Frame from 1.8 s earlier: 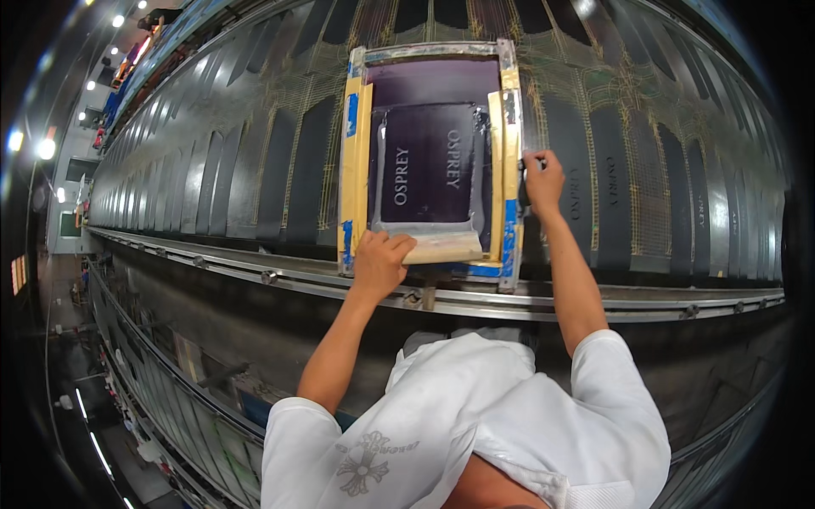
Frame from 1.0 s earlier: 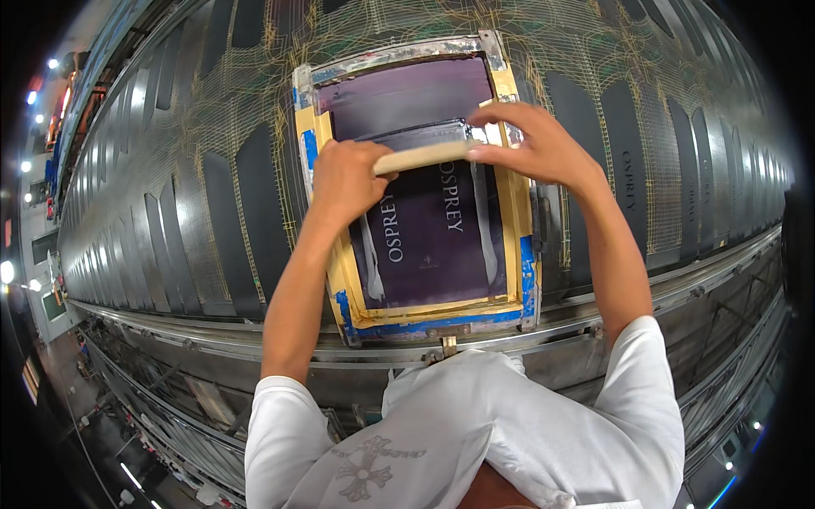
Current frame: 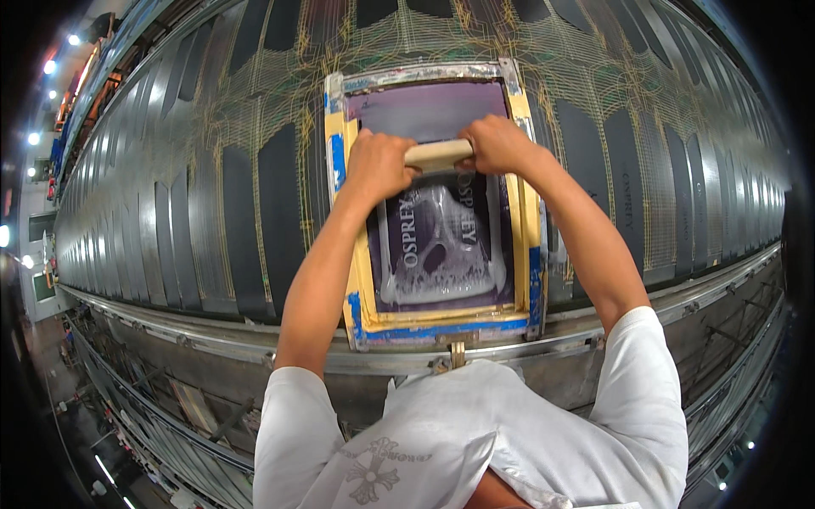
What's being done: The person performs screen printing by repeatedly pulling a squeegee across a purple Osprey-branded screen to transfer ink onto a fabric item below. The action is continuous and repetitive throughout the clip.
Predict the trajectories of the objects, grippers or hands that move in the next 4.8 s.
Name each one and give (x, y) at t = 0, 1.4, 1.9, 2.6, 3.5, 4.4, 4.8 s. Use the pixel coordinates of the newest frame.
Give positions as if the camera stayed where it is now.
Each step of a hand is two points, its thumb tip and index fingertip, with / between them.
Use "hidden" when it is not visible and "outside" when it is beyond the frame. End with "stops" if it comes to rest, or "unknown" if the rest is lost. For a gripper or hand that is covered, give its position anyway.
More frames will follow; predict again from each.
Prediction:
purple Osprey printing screen with taped frame: (436, 206) (392, 202) (283, 205) (274, 221) (274, 221) (274, 221) (262, 223)
wooden squeegee: (436, 154) (404, 298) (277, 313) (253, 191) (271, 216) (281, 296) (264, 301)
left hand: (415, 172)/(411, 154) (370, 310)/(380, 296) (260, 326)/(260, 314) (246, 199)/(246, 190) (256, 231)/(256, 218) (263, 303)/(265, 291) (245, 310)/(246, 295)
right hand: (461, 166)/(468, 151) (516, 183)/(520, 186) (358, 191)/(368, 193) (260, 182)/(283, 157) (290, 223)/(297, 210) (315, 224)/(339, 208) (350, 190)/(364, 195)

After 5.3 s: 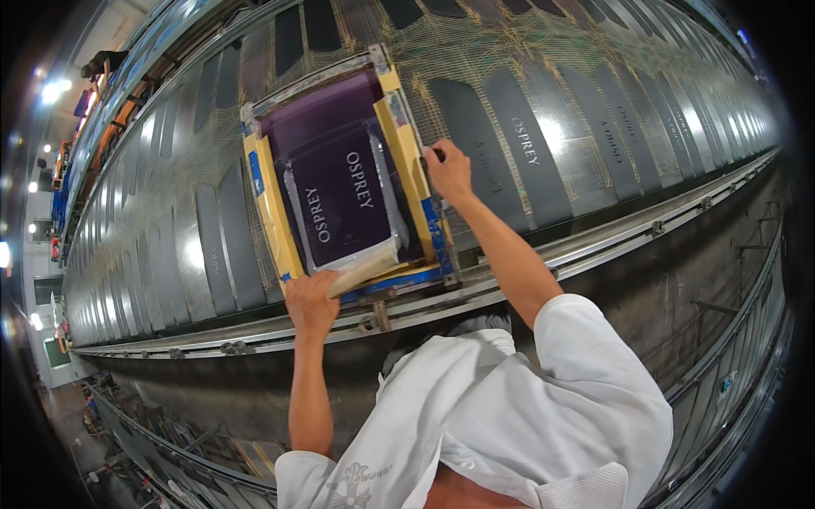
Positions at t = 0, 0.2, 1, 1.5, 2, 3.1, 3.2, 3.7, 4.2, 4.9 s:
purple Osprey printing screen with taped frame: (341, 185) (342, 189) (326, 186) (326, 186) (326, 186) (302, 201) (271, 209) (239, 234) (231, 236) (231, 236)
wooden squeegee: (354, 271) (356, 285) (325, 141) (356, 247) (329, 138) (323, 270) (286, 276) (240, 314) (214, 210) (237, 294)
left hand: (333, 292)/(337, 275) (334, 306)/(339, 287) (314, 157)/(311, 148) (337, 254)/(338, 249) (318, 155)/(314, 145) (299, 288)/(304, 271) (267, 295)/(271, 279) (229, 325)/(230, 312) (209, 222)/(209, 215) (226, 299)/(226, 291)
right hand: (427, 150)/(433, 153) (425, 151)/(432, 152) (342, 144)/(348, 130) (381, 243)/(382, 233) (350, 139)/(351, 129) (396, 151)/(406, 155) (349, 172)/(357, 173) (280, 198)/(291, 201) (219, 198)/(235, 185) (248, 290)/(250, 282)

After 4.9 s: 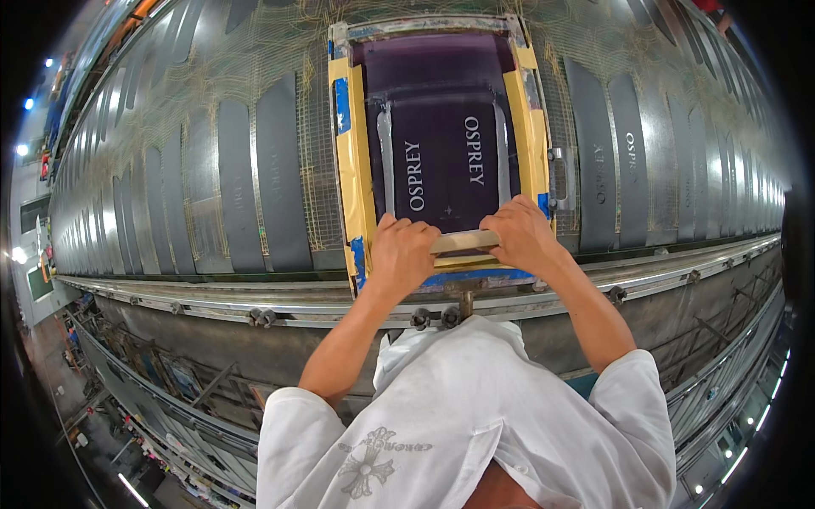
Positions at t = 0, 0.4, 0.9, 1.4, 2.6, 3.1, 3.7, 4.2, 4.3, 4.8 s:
purple Osprey printing screen with taped frame: (442, 149) (442, 149) (442, 149) (445, 157) (273, 174) (257, 182) (257, 182) (257, 182) (257, 182) (300, 163)
wooden squeegee: (458, 242) (440, 80) (456, 238) (455, 248) (261, 190) (262, 119) (266, 167) (270, 146) (280, 195) (280, 263)
left hand: (427, 246)/(433, 234) (417, 98)/(416, 83) (424, 242)/(430, 231) (414, 259)/(428, 245) (239, 203)/(247, 193) (248, 136)/(248, 123) (247, 180)/(247, 174) (255, 163)/(252, 156) (260, 206)/(257, 201) (265, 267)/(268, 261)
right hand: (484, 240)/(491, 230) (469, 97)/(473, 84) (483, 240)/(488, 223) (561, 133)/(564, 142) (363, 154)/(376, 156) (277, 128)/(286, 110) (284, 175)/(286, 160) (290, 158)/(296, 142) (297, 205)/(301, 188) (398, 137)/(414, 140)

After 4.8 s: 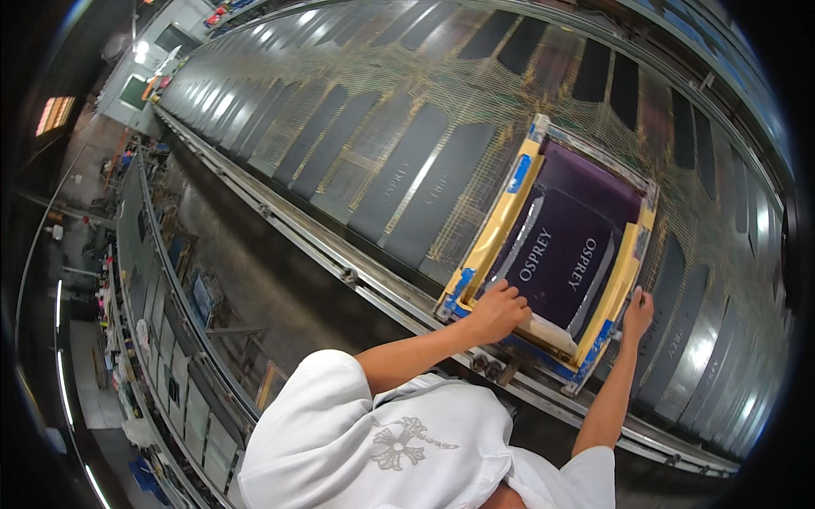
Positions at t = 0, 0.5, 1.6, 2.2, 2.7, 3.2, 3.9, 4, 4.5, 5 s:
purple Osprey printing screen with taped frame: (558, 248) (479, 198) (430, 178) (430, 178) (430, 178) (430, 178) (358, 139) (346, 137) (348, 147) (338, 143)
wooden squeegee: (532, 324) (449, 261) (451, 141) (403, 236) (460, 138) (398, 236) (318, 188) (304, 181) (298, 185) (344, 102)
left hand: (511, 317)/(518, 314) (420, 262)/(434, 255) (429, 147)/(431, 135) (382, 226)/(387, 221) (440, 142)/(441, 132) (374, 231)/(385, 224) (302, 192)/(310, 180) (287, 185)/(293, 174) (284, 182)/(292, 173) (334, 109)/(338, 102)
right hand: (639, 288)/(639, 294) (569, 236)/(566, 243) (459, 146)/(474, 142) (418, 245)/(425, 238) (467, 153)/(477, 146) (452, 214)/(470, 212) (414, 161)/(420, 165) (389, 149)/(396, 153) (390, 153)/(396, 161) (340, 111)/(358, 105)

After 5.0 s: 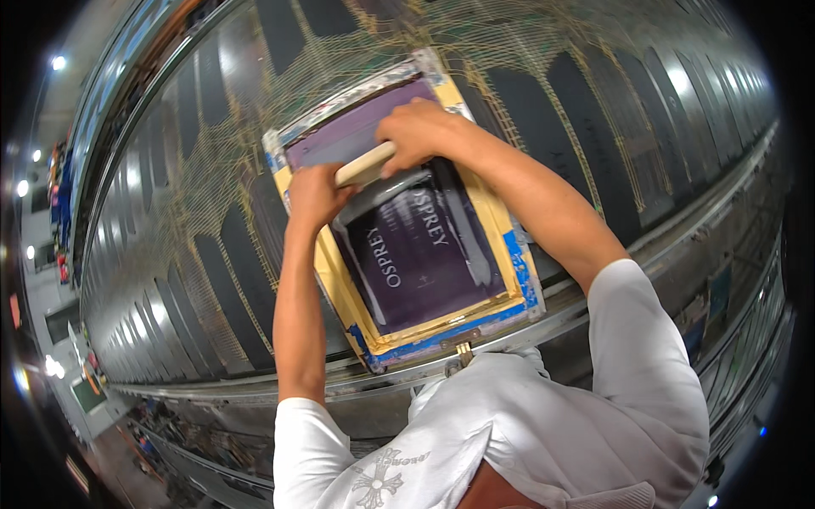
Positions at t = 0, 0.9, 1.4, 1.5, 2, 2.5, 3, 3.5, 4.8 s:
purple Osprey printing screen with taped frame: (401, 216) (401, 216) (401, 216) (401, 216) (405, 213) (402, 207) (338, 218) (315, 234) (319, 251)
wooden squeegee: (363, 165) (378, 158) (438, 284) (438, 296) (390, 215) (431, 294) (368, 321) (335, 326) (330, 313)
left hand: (355, 188)/(344, 175) (364, 180)/(353, 170) (413, 295)/(411, 282) (417, 314)/(419, 296) (373, 235)/(371, 221) (407, 317)/(412, 297) (352, 345)/(351, 326) (318, 342)/(316, 329) (320, 311)/(333, 308)
right hand: (388, 178)/(393, 150) (406, 160)/(403, 144) (459, 278)/(455, 265) (460, 293)/(458, 271) (499, 161)/(506, 166) (505, 155)/(514, 158) (416, 187)/(417, 186) (377, 202)/(381, 201) (395, 207)/(409, 201)

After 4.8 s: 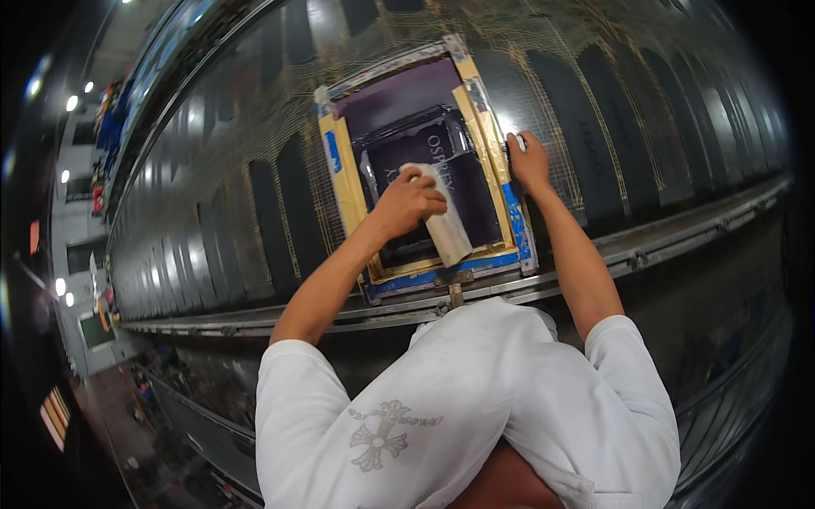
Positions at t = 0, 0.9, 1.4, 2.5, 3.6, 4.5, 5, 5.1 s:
purple Osprey printing screen with taped frame: (420, 172) (417, 170) (418, 168) (420, 173) (420, 173) (420, 173) (369, 182) (324, 197)
wooden squeegee: (436, 216) (394, 217) (371, 175) (406, 122) (409, 123) (443, 238) (381, 249) (332, 261)
left hand: (425, 214)/(440, 211) (395, 225)/(382, 226) (376, 185)/(362, 185) (388, 140)/(384, 132) (390, 140)/(384, 127) (414, 256)/(414, 232) (356, 264)/(359, 249) (318, 272)/(316, 263)
right hand: (506, 134)/(513, 135) (501, 139)/(505, 137) (503, 135)/(507, 136) (432, 126)/(438, 108) (440, 124)/(439, 111) (509, 129)/(522, 123) (465, 137)/(470, 139) (401, 158)/(408, 157)

